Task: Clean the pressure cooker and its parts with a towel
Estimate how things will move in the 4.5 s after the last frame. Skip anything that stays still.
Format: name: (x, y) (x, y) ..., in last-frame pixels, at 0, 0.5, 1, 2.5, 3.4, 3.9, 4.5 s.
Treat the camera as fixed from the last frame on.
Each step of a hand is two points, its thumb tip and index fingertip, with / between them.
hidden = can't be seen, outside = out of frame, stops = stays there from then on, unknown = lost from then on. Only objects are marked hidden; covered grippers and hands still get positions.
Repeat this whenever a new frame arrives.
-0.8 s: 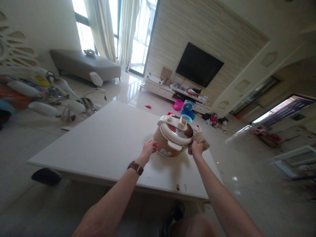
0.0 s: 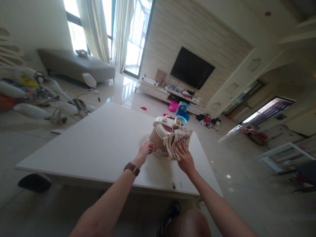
beige patterned towel: (178, 142) (195, 164) (191, 167) stops
pressure cooker body: (159, 142) (159, 142) (167, 142) (157, 150) stops
pressure cooker lid: (168, 124) (168, 124) (168, 124) (155, 137) (158, 136) (158, 137) (155, 132)
left hand: (152, 145)/(153, 145) (155, 145)/(156, 145) (171, 146)/(172, 148) (141, 134)/(141, 141) (142, 131)/(141, 137) (142, 133)/(141, 136) (147, 141)/(145, 138)
right hand: (179, 158)/(172, 148) (203, 159)/(202, 158) (212, 175)/(213, 178) unknown

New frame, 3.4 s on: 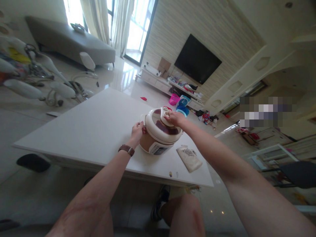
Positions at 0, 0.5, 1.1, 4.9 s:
pressure cooker lid: (163, 124) (163, 126) (160, 121) (186, 140)
left hand: (144, 120)/(143, 126) (144, 122)/(143, 125) (149, 131)/(146, 127) (158, 136)/(158, 134)
right hand: (163, 117)/(168, 114) (162, 112)/(168, 114) (162, 109)/(167, 111) unknown

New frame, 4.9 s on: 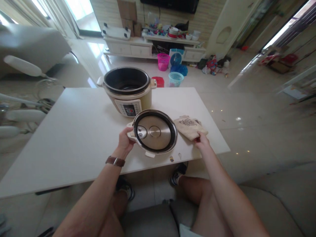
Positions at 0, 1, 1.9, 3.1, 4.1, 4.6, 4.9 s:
beige patterned towel: hidden hidden (157, 130) (173, 119) (160, 127) (161, 131) (162, 127)

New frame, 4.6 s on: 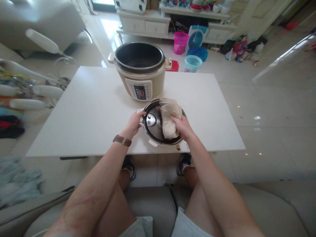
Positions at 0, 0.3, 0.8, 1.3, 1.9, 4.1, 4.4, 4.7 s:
beige patterned towel: (171, 118) (173, 114) (168, 115) (169, 116) (164, 125) (190, 102) (175, 111) (167, 128)
left hand: (146, 114)/(144, 114) (148, 114)/(146, 114) (148, 113)/(147, 114) (143, 109)/(145, 114) (144, 108)/(145, 114) (144, 110)/(146, 113) stops
right hand: (171, 116)/(169, 114) (170, 115)/(170, 111) (161, 122)/(159, 116) (169, 121)/(167, 119) (164, 125)/(162, 121) (194, 105)/(193, 102) (173, 120)/(172, 118) (167, 131)/(163, 129)

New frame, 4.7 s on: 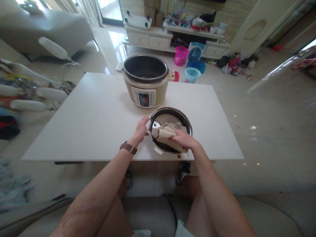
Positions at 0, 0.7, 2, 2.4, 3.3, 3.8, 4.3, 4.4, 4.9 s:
beige patterned towel: (169, 135) (180, 119) (178, 117) (173, 122) (183, 117) (170, 124) (173, 124) (172, 126) (190, 116)
right hand: (169, 138)/(165, 136) (184, 117)/(183, 114) (174, 124)/(174, 119) (169, 130)/(168, 125) (187, 120)/(186, 116) (170, 133)/(163, 124) (173, 136)/(166, 130) (171, 138)/(164, 133) (196, 119)/(189, 114)

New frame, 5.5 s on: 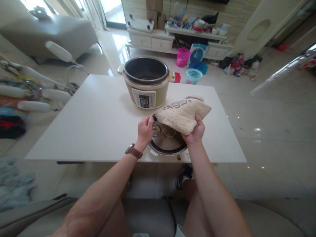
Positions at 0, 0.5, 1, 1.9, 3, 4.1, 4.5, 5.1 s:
beige patterned towel: (183, 115) (171, 116) (139, 108) (166, 122) (142, 108) (165, 122) (166, 129) (140, 109)
pressure cooker lid: (168, 136) (168, 136) (169, 131) (166, 131) (166, 129) (164, 129) stops
left hand: (154, 120)/(155, 125) (161, 118)/(169, 115) (147, 115)/(147, 109) (170, 129)/(172, 125) (148, 120)/(147, 117) (168, 131)/(172, 130) (165, 139)/(168, 141) (141, 112)/(140, 107)
right hand: (197, 112)/(188, 108) (183, 115)/(178, 112) (194, 121)/(197, 120) (187, 124)/(188, 121) (188, 123)/(189, 122) (187, 125)/(188, 123) (187, 123)/(188, 121) (185, 122)/(186, 120)

